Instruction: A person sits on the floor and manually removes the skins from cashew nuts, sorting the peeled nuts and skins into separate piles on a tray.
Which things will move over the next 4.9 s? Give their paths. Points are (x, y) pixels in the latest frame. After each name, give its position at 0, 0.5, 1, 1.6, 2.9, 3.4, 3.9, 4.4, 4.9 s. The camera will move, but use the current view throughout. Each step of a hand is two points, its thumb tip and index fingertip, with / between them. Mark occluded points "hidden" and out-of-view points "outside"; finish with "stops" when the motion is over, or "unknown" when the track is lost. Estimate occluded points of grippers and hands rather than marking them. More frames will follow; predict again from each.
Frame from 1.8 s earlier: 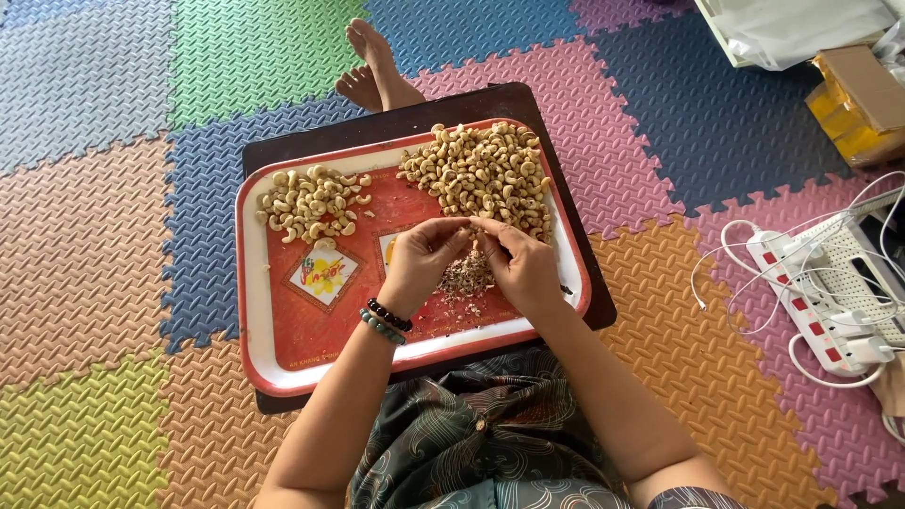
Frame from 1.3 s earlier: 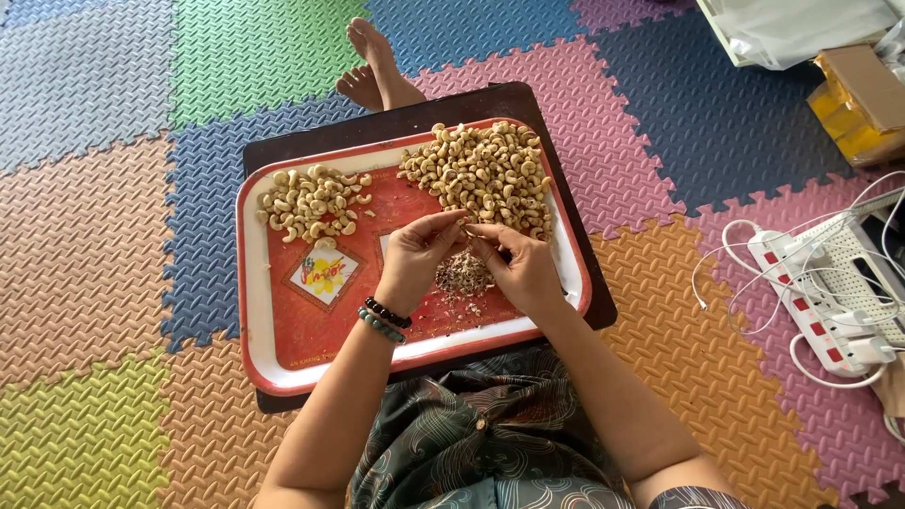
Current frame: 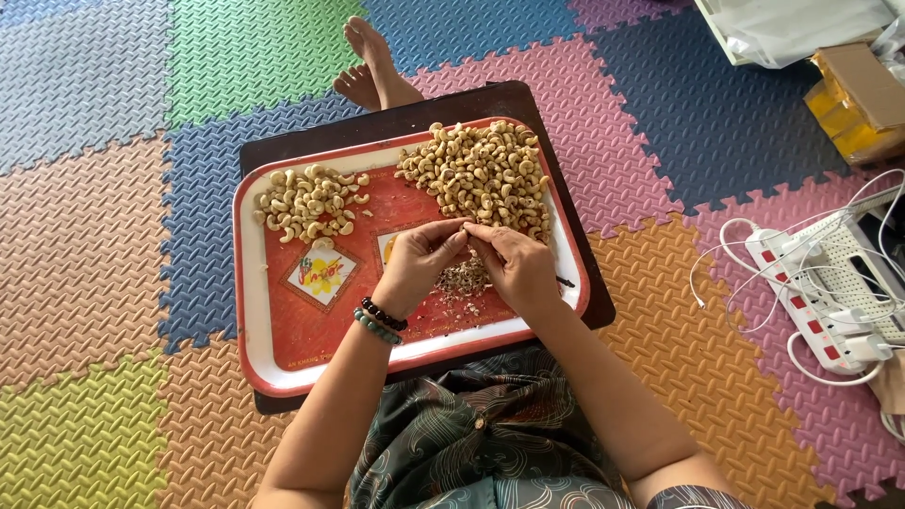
cashew nut: (464, 229) (465, 227) (465, 233) (466, 237) (466, 229) (462, 226) (464, 226) (365, 183) (368, 182)
left hand: (458, 233)/(462, 219) (459, 235)/(462, 217) (460, 243)/(462, 225) (463, 242)/(465, 231) (460, 237)/(463, 218) (459, 236)/(458, 212) (465, 237)/(460, 220) (366, 192)/(358, 171) (401, 199)/(401, 188)

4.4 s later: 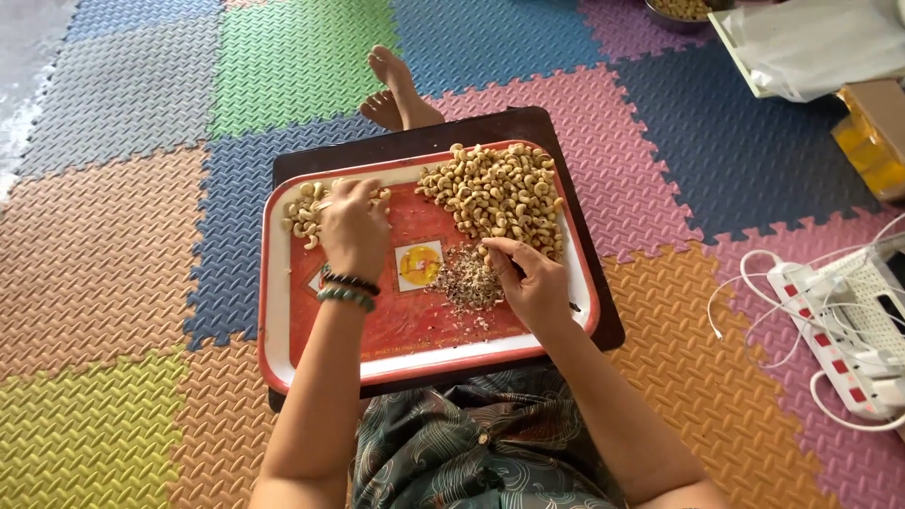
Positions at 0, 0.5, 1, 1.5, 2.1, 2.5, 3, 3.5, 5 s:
left hand: (385, 203)/(378, 182) (419, 210)/(419, 200) (471, 246)/(470, 232) (469, 244)/(472, 230) (467, 243)/(474, 230) (468, 246)/(472, 235) (467, 241)/(469, 227) (468, 243)/(470, 229) (464, 236)/(470, 234)

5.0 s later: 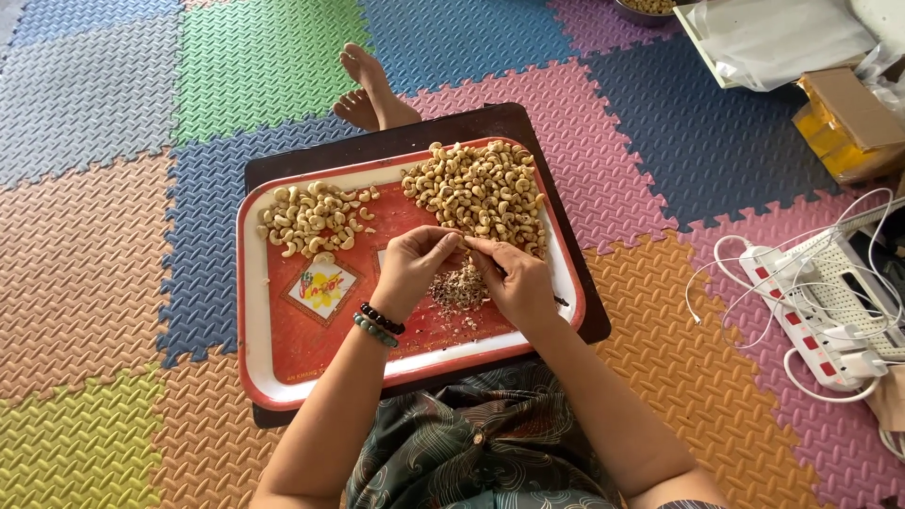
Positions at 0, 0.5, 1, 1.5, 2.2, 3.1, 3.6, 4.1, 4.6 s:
left hand: (450, 235)/(455, 233) (450, 238)/(454, 237) (451, 237)/(453, 237) (453, 239)/(458, 237) (450, 239)/(456, 238) (461, 244)/(457, 220) (463, 252)/(462, 236) stops

